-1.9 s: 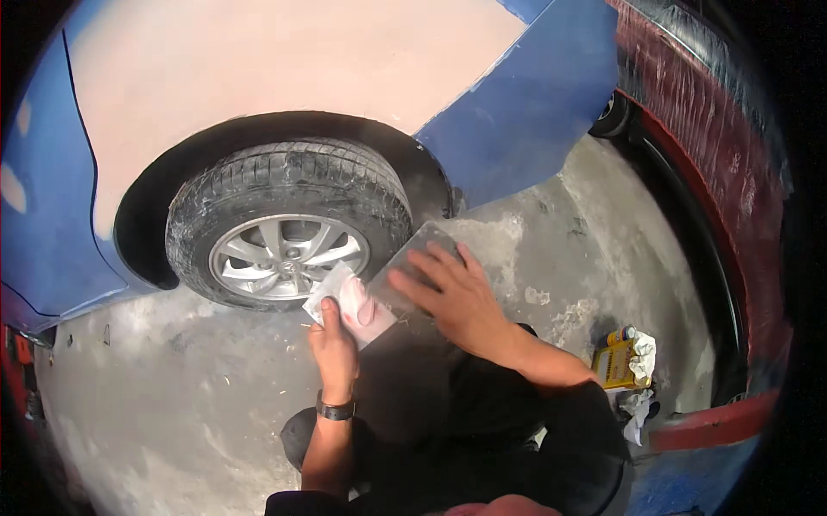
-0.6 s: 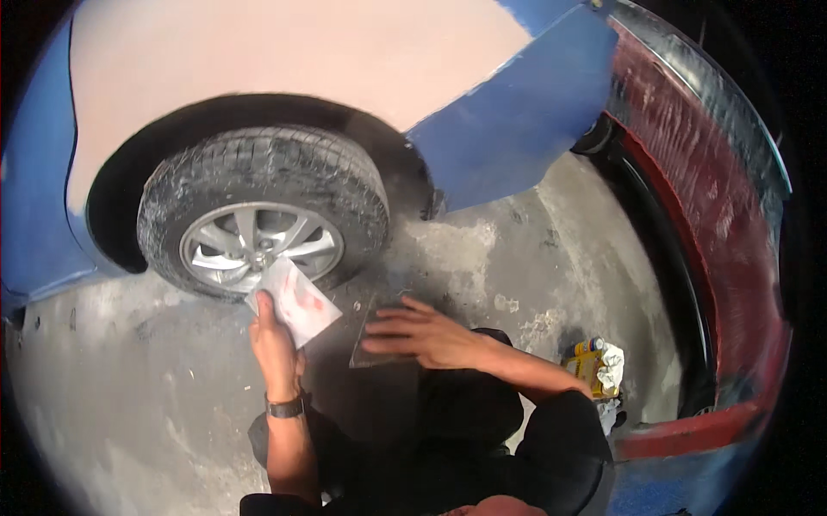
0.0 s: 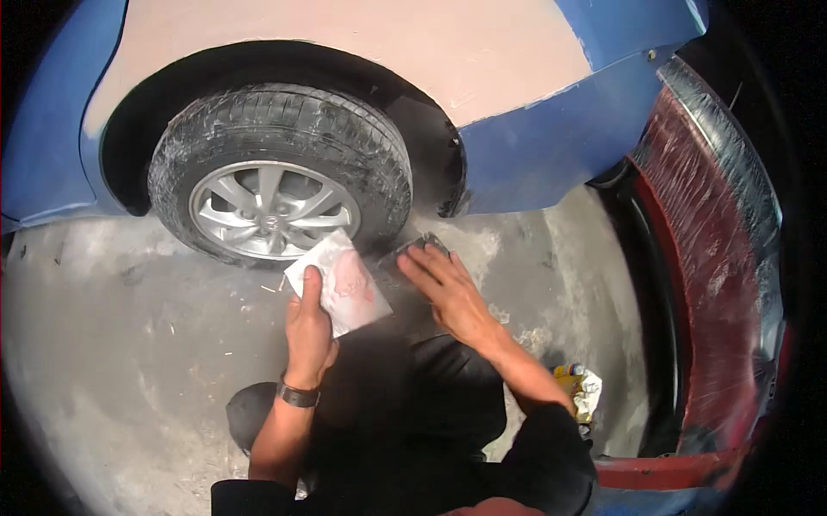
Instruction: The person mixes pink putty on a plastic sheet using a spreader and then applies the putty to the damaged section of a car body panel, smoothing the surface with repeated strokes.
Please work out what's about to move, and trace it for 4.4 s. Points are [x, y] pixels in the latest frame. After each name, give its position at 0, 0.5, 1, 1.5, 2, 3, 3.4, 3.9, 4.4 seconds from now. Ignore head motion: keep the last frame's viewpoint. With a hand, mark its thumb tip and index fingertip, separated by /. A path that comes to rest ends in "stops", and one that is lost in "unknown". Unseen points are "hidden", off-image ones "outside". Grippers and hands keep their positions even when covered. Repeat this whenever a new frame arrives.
translucent white plastic mixing sheet: [340, 284] [342, 281] [341, 276] [346, 280] [345, 279] [338, 276] [331, 269] [324, 275] [342, 274]
dark gray rectangular spreader: [415, 263] [415, 267] [391, 268] [385, 310] [385, 303] [382, 269] [403, 263] [382, 304] [373, 268]
left hand: [313, 268]/[338, 265] [322, 262]/[341, 296] [318, 260]/[338, 287] [328, 267]/[334, 307] [314, 261]/[345, 249] [325, 261]/[347, 282] [305, 252]/[332, 258] [299, 251]/[322, 284] [312, 257]/[340, 246]
right hand: [438, 294]/[405, 259] [419, 307]/[388, 274] [423, 304]/[388, 268] [404, 336]/[365, 325] [410, 320]/[380, 288] [414, 291]/[368, 265] [428, 284]/[387, 258] [403, 328]/[367, 319] [396, 297]/[365, 272]

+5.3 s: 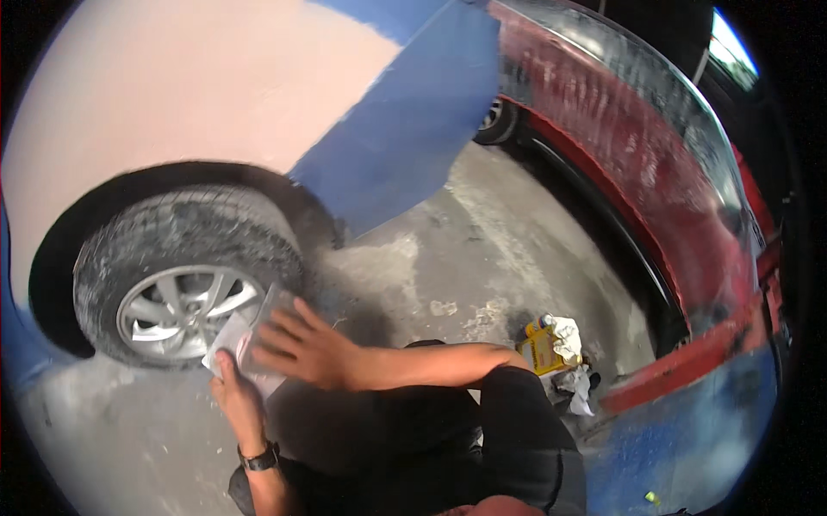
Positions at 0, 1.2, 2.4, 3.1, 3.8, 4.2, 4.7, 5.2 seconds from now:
translucent white plastic mixing sheet: [238, 351] [244, 368] [265, 360] [271, 363] [253, 362] [252, 366] [253, 360] [261, 367]
dark gray rectangular spreader: [273, 332] [291, 377] [339, 310] [296, 326] [309, 348] [312, 313] [291, 344] [307, 341]
left hand: [220, 351]/[236, 354] [212, 359]/[239, 375] [233, 360]/[252, 344] [243, 351]/[270, 353] [210, 358]/[237, 342] [218, 362]/[241, 344] [230, 359]/[264, 373] [235, 356]/[267, 366]
right hand: [299, 359]/[260, 348] [331, 394]/[287, 397] [338, 306]/[336, 304] [331, 333]/[289, 322] [334, 379]/[289, 363] [338, 337]/[294, 326] [328, 366]/[285, 349] [340, 352]/[289, 348]

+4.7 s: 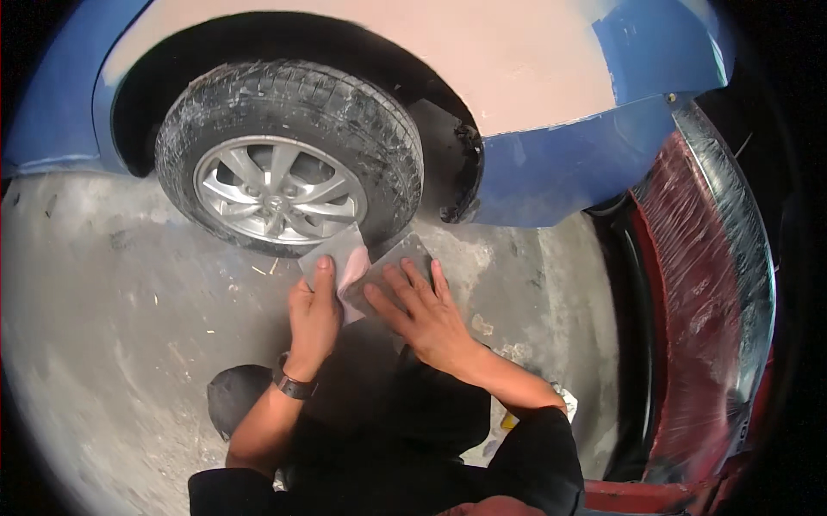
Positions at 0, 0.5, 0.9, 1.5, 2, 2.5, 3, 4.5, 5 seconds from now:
translucent white plastic mixing sheet: [340, 271] [349, 282] [354, 302] [345, 277] [340, 274] [345, 280] [354, 285] [327, 269] [335, 268]
dark gray rectangular spreader: [392, 277] [408, 283] [391, 260] [421, 276] [421, 239] [398, 265] [415, 258] [412, 239] [410, 253]
left hand: [319, 258]/[340, 289] [330, 259]/[353, 284] [344, 266]/[358, 298] [309, 254]/[336, 259] [314, 254]/[343, 268] [328, 259]/[347, 281] [335, 262]/[352, 294] [302, 253]/[332, 262] [316, 252]/[335, 286]
right hand: [410, 316]/[386, 279] [427, 310]/[394, 280] [426, 301]/[384, 271] [424, 313]/[418, 280] [433, 290]/[403, 255] [427, 307]/[391, 276] [435, 287]/[398, 259] [425, 281]/[393, 254] [412, 290]/[382, 266]

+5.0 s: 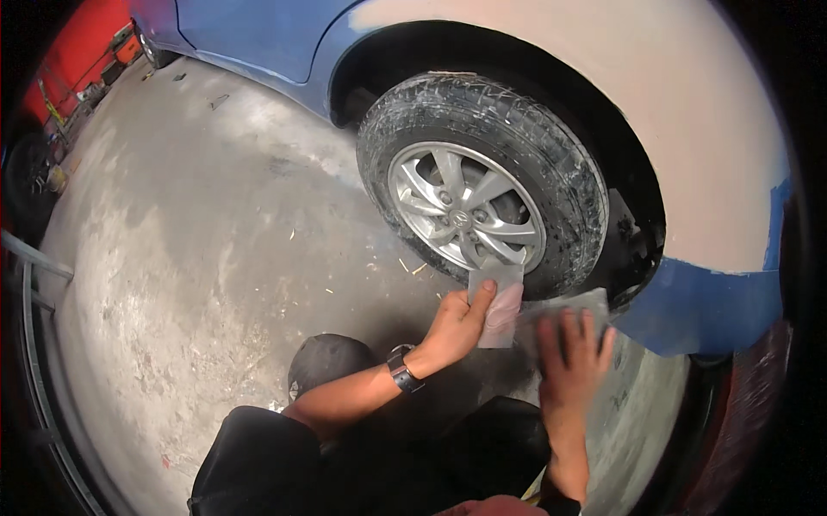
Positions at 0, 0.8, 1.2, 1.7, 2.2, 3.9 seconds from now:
translucent white plastic mixing sheet: [496, 306] [507, 320] [494, 311] [496, 313] [491, 299] [482, 302]
dark gray rectangular spreader: [563, 325] [541, 322] [501, 363] [523, 357] [524, 329] [547, 366]
left hand: [490, 284]/[486, 320] [507, 300]/[494, 338] [486, 287]/[474, 323] [490, 289]/[514, 298] [478, 275]/[486, 307] [463, 265]/[486, 277]
right hand: [547, 357]/[537, 324] [547, 357]/[529, 319] [507, 399]/[483, 369] [521, 378]/[526, 350] [531, 371]/[526, 327] [532, 392]/[538, 361]

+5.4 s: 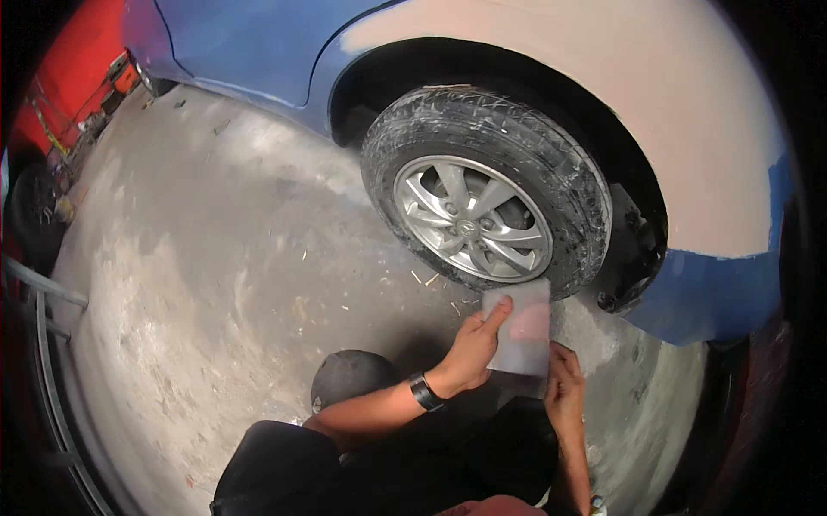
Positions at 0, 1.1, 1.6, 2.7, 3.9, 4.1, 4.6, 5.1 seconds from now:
translucent white plastic mixing sheet: [518, 328] [513, 328] [507, 311] [511, 319] [506, 313] [500, 306] [511, 317] [507, 316]
dark gray rectangular spreader: [543, 368] [538, 379] [584, 323] [570, 327] [571, 318] [537, 342] [546, 330] [567, 327]
left hand: [506, 299]/[525, 311] [503, 297]/[534, 308] [493, 288]/[507, 308] [504, 292]/[505, 327] [497, 287]/[518, 291] [493, 287]/[508, 303] [507, 291]/[508, 329] [504, 290]/[511, 318]
right hand: [551, 368]/[556, 349] [518, 417]/[529, 393] [570, 363]/[568, 324] [568, 363]/[563, 327] [578, 359]/[563, 317] [560, 371]/[552, 333] [562, 365]/[554, 327] [573, 365]/[563, 322]

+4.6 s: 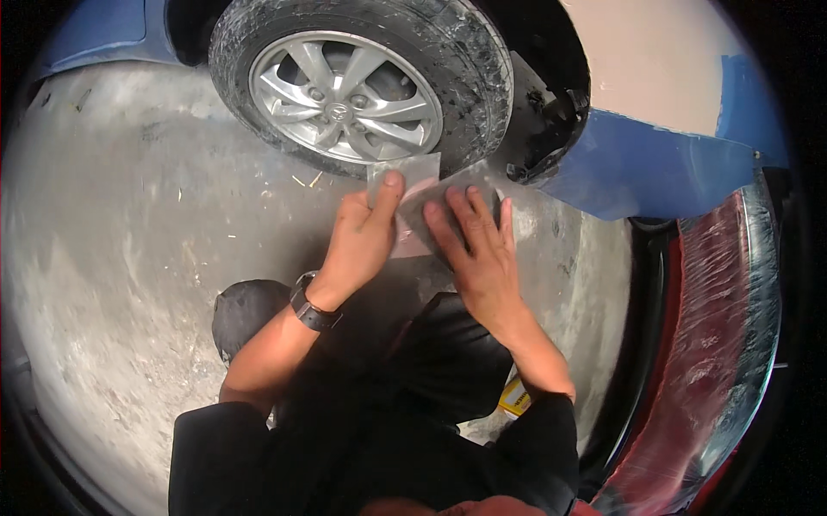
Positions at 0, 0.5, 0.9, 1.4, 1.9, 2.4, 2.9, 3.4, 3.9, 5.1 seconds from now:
translucent white plastic mixing sheet: [403, 201] [399, 201] [402, 206] [414, 215] [399, 193] [411, 205] [405, 203] [381, 197] [391, 218] [376, 218]
dark gray rectangular spreader: [452, 210] [477, 205] [429, 249] [454, 266] [450, 228] [466, 205] [482, 207] [434, 262] [437, 242] [438, 223]
left hand: [391, 170]/[404, 216] [389, 170]/[405, 202] [383, 174]/[382, 223] [395, 186]/[435, 193] [380, 170]/[398, 204] [399, 179]/[404, 222] [387, 170]/[403, 201] [363, 167]/[372, 207] [370, 190]/[400, 193] [347, 184]/[377, 189]
right hand: [481, 251]/[461, 206] [493, 248]/[472, 200] [448, 296]/[411, 265] [449, 305]/[460, 269] [480, 262]/[468, 216] [479, 251]/[463, 210] [498, 250]/[475, 203] [452, 293]/[416, 268] [442, 278]/[436, 239] [443, 241]/[431, 211]

